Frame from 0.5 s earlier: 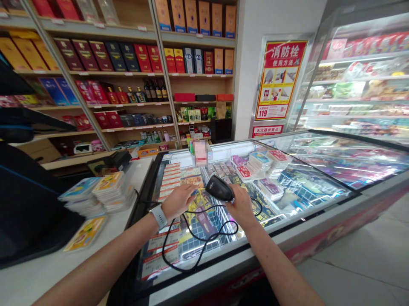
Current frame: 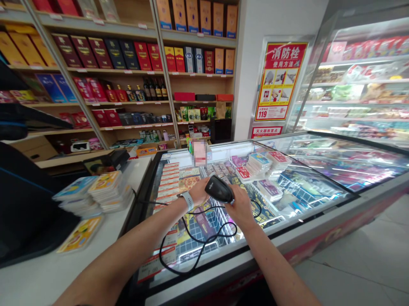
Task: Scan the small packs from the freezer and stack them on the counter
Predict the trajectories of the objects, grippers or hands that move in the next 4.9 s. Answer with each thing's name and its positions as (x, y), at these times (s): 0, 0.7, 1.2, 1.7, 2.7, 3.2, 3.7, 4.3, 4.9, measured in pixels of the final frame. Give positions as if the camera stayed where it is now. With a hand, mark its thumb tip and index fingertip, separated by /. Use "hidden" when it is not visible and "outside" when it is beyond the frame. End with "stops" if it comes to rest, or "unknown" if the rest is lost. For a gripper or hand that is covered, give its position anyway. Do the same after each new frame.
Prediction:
small red-label pack: (243, 173) (243, 173) (242, 172) (234, 175) hidden hidden hidden (201, 181) (190, 188)

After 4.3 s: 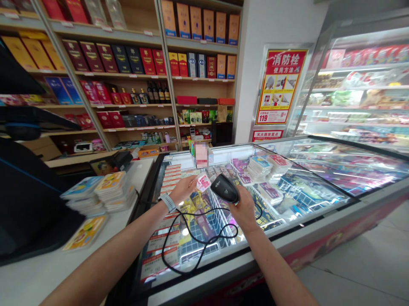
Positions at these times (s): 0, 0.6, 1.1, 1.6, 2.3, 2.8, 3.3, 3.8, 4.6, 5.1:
black barcode scanner: (224, 189) (224, 189) (224, 189) (224, 189) (224, 189) (223, 190) (223, 190) (220, 188) (214, 186) (214, 187)
small red-label pack: (203, 183) (193, 188) (186, 186) (189, 186) (188, 184) (191, 184) (191, 185) (180, 174) (180, 170) (181, 171)
left hand: (200, 180)/(201, 183) (191, 192)/(192, 182) (186, 189)/(186, 186) (188, 191)/(190, 188) (184, 190)/(184, 188) (188, 189)/(188, 185) (186, 191)/(187, 187) (181, 181)/(179, 178) (179, 177)/(173, 167) (180, 177)/(174, 168)
right hand: (230, 198)/(231, 188) (229, 197)/(230, 188) (229, 197)/(229, 189) (229, 197)/(229, 190) (229, 197)/(229, 189) (230, 198)/(229, 190) (229, 199)/(228, 190) (227, 197)/(225, 187) (220, 194)/(219, 187) (220, 195)/(219, 188)

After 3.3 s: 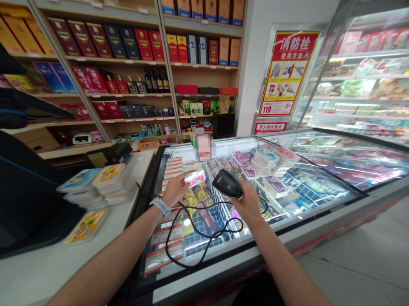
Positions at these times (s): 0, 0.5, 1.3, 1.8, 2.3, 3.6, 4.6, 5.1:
black barcode scanner: (228, 184) (224, 181) (219, 180) stops
small red-label pack: (194, 178) (183, 167) (182, 162) (183, 164) (184, 164) (183, 164) (169, 173) (80, 207)
left hand: (189, 184)/(190, 180) (183, 174)/(181, 171) (181, 170)/(175, 160) (182, 170)/(176, 160) (182, 171)/(177, 160) (183, 171)/(176, 161) (166, 177)/(162, 170) (77, 215)/(74, 201)
right hand: (234, 193)/(233, 184) (232, 191)/(230, 181) (225, 188)/(224, 181) stops

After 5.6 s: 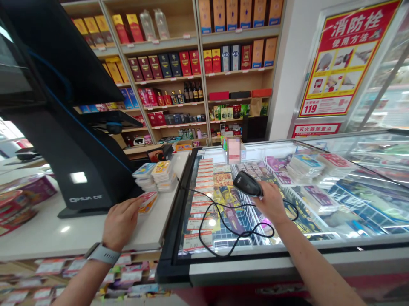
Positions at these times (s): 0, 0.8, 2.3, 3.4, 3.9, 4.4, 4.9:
black barcode scanner: (247, 184) (248, 184) (251, 180) stops
small purple-label pack: (284, 178) (284, 178) (284, 178) hidden hidden (238, 180) (228, 180)
left hand: (138, 208)/(144, 200) (139, 212)/(144, 209) unknown
right hand: (255, 193)/(253, 185) (255, 193)/(253, 186) (257, 190)/(256, 181) (260, 188)/(261, 175) (260, 187)/(260, 179) stops

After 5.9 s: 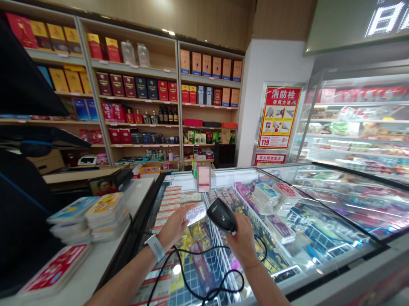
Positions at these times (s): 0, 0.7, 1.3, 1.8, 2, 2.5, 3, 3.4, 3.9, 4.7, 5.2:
small purple-label pack: (196, 213) (195, 211) (189, 199) (187, 195) (187, 194) stops
left hand: (186, 221)/(197, 204) (185, 220)/(194, 204) (183, 209)/(184, 193) unknown

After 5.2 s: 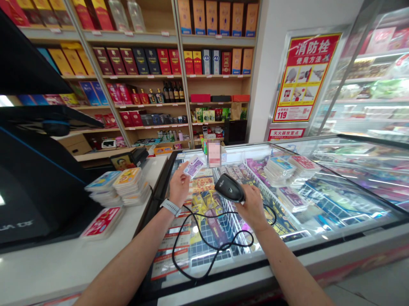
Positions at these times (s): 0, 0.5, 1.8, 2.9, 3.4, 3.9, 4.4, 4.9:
small purple-label pack: (194, 167) (193, 167) hidden (93, 223) (99, 220) stops

